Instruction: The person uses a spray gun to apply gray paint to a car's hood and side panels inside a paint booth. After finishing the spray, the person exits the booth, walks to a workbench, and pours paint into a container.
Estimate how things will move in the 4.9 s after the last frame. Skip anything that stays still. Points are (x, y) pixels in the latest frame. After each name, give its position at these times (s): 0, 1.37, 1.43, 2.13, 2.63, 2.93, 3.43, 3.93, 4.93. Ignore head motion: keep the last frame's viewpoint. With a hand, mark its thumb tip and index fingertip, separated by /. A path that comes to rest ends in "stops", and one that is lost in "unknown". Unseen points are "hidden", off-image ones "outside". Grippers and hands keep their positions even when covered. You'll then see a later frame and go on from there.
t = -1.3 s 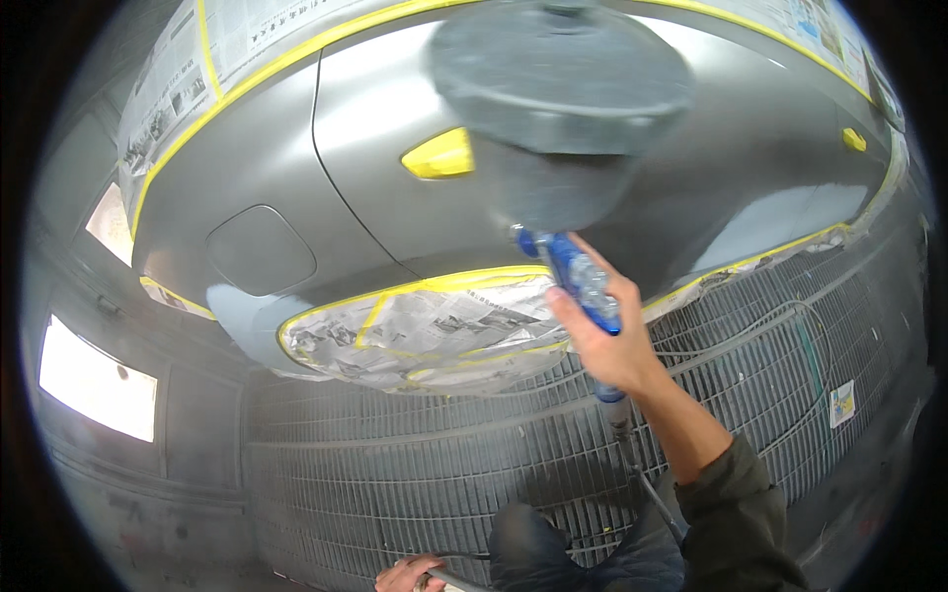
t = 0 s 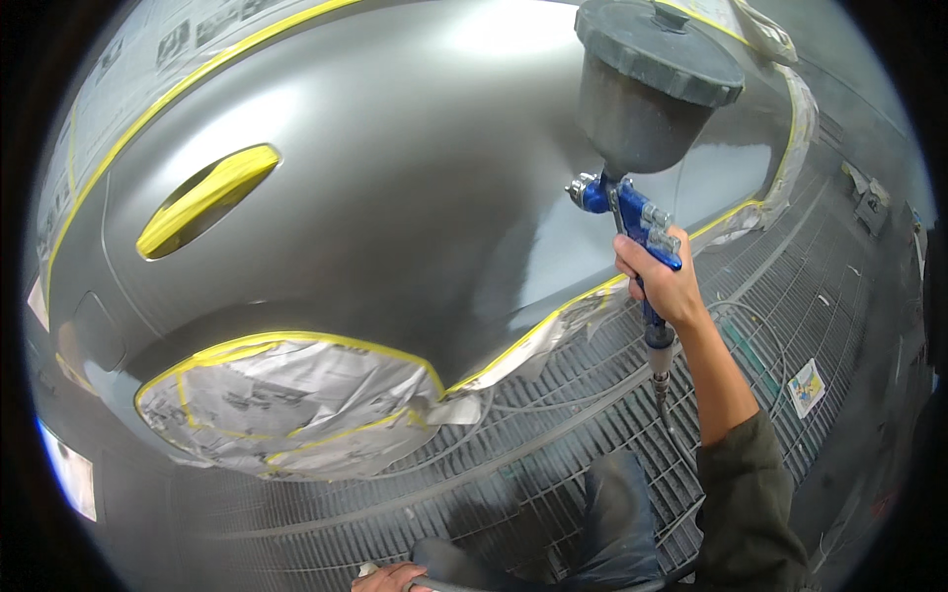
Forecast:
blue spray gun with gray cup: (625, 185) (542, 210) (496, 225) (267, 362) (614, 238) (696, 199) (689, 218) (529, 309) (650, 264)
gray air hose: (441, 586) (477, 575) (463, 587) outside (579, 402) (608, 382) (600, 388) (444, 556) (589, 400)
small white cloth: (367, 570) (422, 581) outside outside hidden hidden hidden (447, 563) hidden
left hand: (430, 579)/(419, 568) (485, 581)/(464, 571) (471, 589)/(451, 580) outside (523, 550)/(507, 546) (569, 521)/(567, 506) (573, 515)/(558, 506) (508, 559)/(486, 553) (557, 523)/(550, 518)
right hand: (616, 241)/(626, 246) (530, 280)/(542, 251) (488, 301)/(501, 267) (317, 412)/(300, 365) (610, 281)/(616, 282) (688, 229)/(688, 231) (683, 250)/(682, 239) (533, 357)/(528, 320) (644, 301)/(643, 294)

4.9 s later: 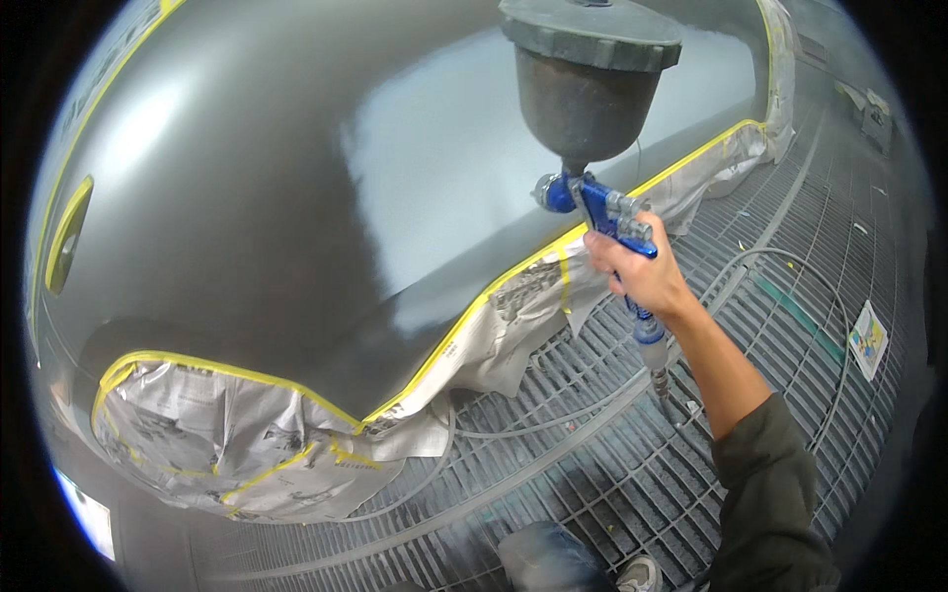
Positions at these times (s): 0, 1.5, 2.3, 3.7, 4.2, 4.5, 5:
blue spray gun with gray cup: (581, 175) (385, 377) (700, 182) (398, 423) (402, 434) (479, 374) (179, 461)
gray air hose: (526, 429) outside (691, 551) outside outside outside (120, 536)
right hand: (586, 239)/(589, 231) (412, 429)/(402, 389) (683, 217)/(687, 223) (422, 466)/(412, 428) (414, 483)/(401, 462) (476, 439)/(486, 398) (204, 549)/(223, 548)

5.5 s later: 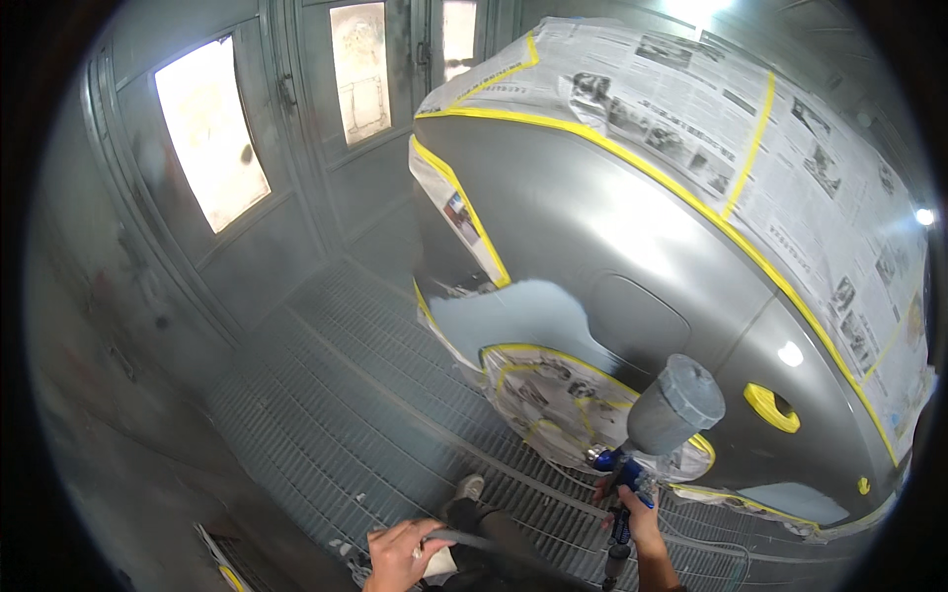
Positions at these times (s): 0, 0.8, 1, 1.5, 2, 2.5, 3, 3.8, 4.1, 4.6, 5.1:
blue spray gun with gray cup: (637, 447) (476, 226) (428, 188) (399, 130) (399, 110) (447, 85) (593, 108) (832, 302) (782, 281) (580, 148) (412, 130)
gray air hose: (467, 540) (307, 236) (271, 226) (248, 222) (266, 228) (271, 226) (333, 242) (420, 478) (400, 479) (310, 263) (277, 242)
small white cloth: (438, 561) (282, 234) (257, 214) (248, 211) (266, 217) (272, 213) hidden hidden hidden hidden hidden
left hand: (453, 542)/(436, 528) (296, 223)/(293, 215) (269, 201)/(269, 207) (258, 194)/(259, 207) (279, 205)/(281, 211) (290, 202)/(286, 208) (333, 227)/(340, 230) (391, 270)/(397, 269) (374, 274)/(380, 270) (318, 242)/(325, 239) (287, 222)/(290, 228)
right hand: (620, 487)/(609, 480) (439, 256)/(448, 255) (397, 212)/(403, 213) (371, 152)/(395, 145) (370, 135)/(380, 138) (430, 110)/(428, 117) (574, 142)/(572, 150) (807, 334)/(802, 344) (755, 320)/(753, 331) (550, 184)/(554, 191) (395, 168)/(423, 146)

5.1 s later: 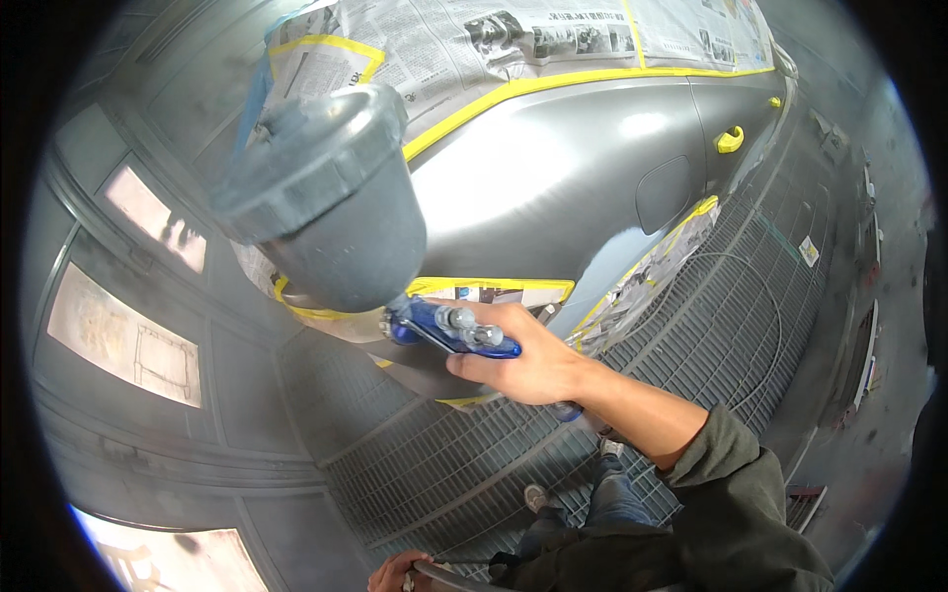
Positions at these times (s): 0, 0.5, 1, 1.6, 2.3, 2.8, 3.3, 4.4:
blue spray gun with gray cup: (385, 296) (647, 169) (737, 125) (721, 174) (588, 295) (716, 196) (761, 176) (649, 315)
gray air hose: (456, 580) (567, 544) (734, 465) (651, 515) (528, 580) (674, 506) (687, 473) (618, 537)
left hand: (418, 563)/(426, 558) (502, 525)/(499, 511) (619, 460)/(591, 452) (586, 506)/(568, 497) (513, 574)/(485, 577) (565, 508)/(557, 498) (595, 467)/(581, 464) (531, 529)/(516, 526)
right hand: (466, 355)/(431, 291) (662, 225)/(666, 225) (737, 154)/(741, 163) (722, 211)/(723, 215) (615, 345)/(607, 304) (716, 232)/(711, 216) (754, 197)/(757, 190) (653, 347)/(647, 324)

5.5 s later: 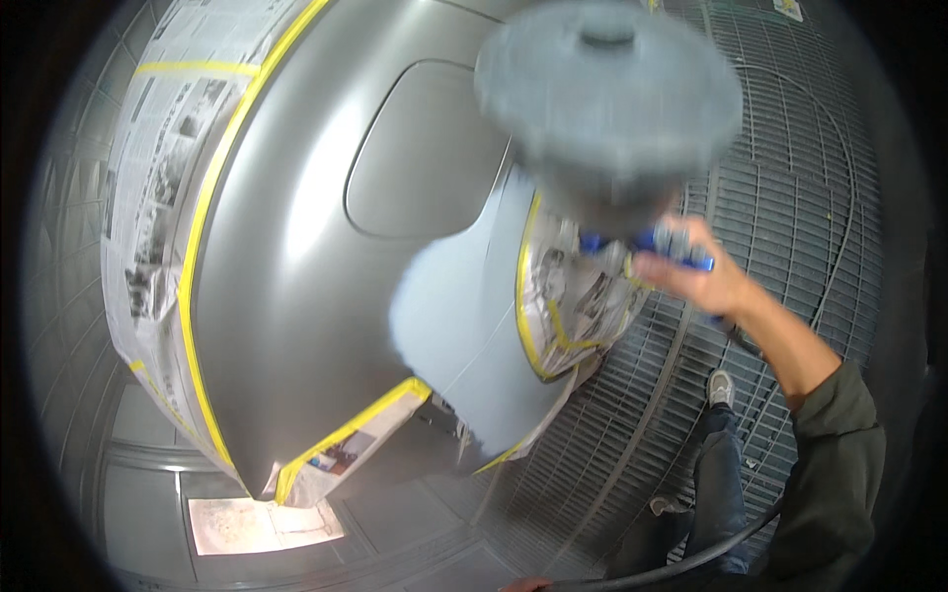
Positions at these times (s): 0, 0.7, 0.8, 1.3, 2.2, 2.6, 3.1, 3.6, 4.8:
blue spray gun with gray cup: (622, 207) (620, 183) (625, 122) (681, 104) (445, 542) (547, 420) (528, 463) (528, 461) (594, 411)
gray air hose: (659, 573) (666, 560) (677, 542) (644, 576) outside outside outside outside (537, 549)
left hand: (543, 589)/(539, 583) (535, 586)/(527, 580) (542, 572)/(534, 566) (509, 582)/(500, 575) outside outside outside outside (564, 553)/(557, 549)
right hand: (634, 273)/(624, 253) (637, 228)/(630, 225) (646, 162)/(650, 176) (679, 136)/(676, 143) (448, 563)/(456, 552) (543, 444)/(553, 445) (529, 490)/(538, 487) (533, 483)/(545, 487) (593, 428)/(597, 426)

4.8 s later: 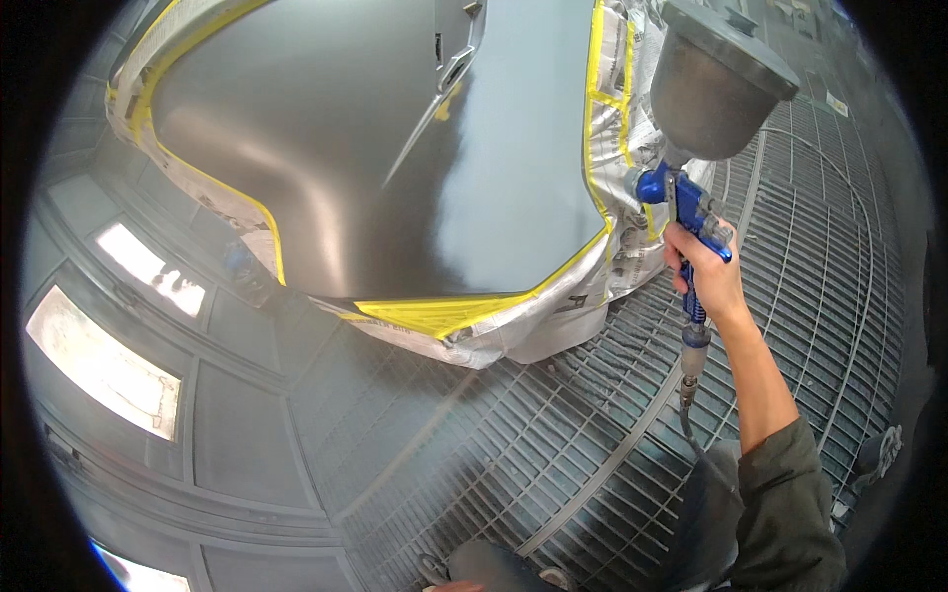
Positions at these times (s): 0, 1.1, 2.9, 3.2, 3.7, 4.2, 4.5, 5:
blue spray gun with gray cup: (681, 170) (671, 229) (387, 397) (309, 341) (390, 379) (332, 356) (253, 317) (317, 252)
gray air hose: (432, 568) outside (309, 498) (308, 499) (338, 511) (326, 489) (341, 508) (329, 473)
small white cloth: hidden hidden (297, 487) (295, 488) (317, 485) (317, 478) (320, 482) hidden
left hand: outside/(478, 582) outside (300, 474)/(303, 468) (299, 475)/(301, 467) (319, 470)/(324, 463) (317, 462)/(323, 458) (321, 464)/(326, 458) (322, 470)/(326, 462)
right hand: (670, 226)/(671, 240) (660, 271)/(660, 283) (374, 421)/(391, 414) (305, 379)/(315, 367) (387, 418)/(389, 434) (331, 407)/(342, 409) (264, 371)/(275, 376) (332, 338)/(350, 352)

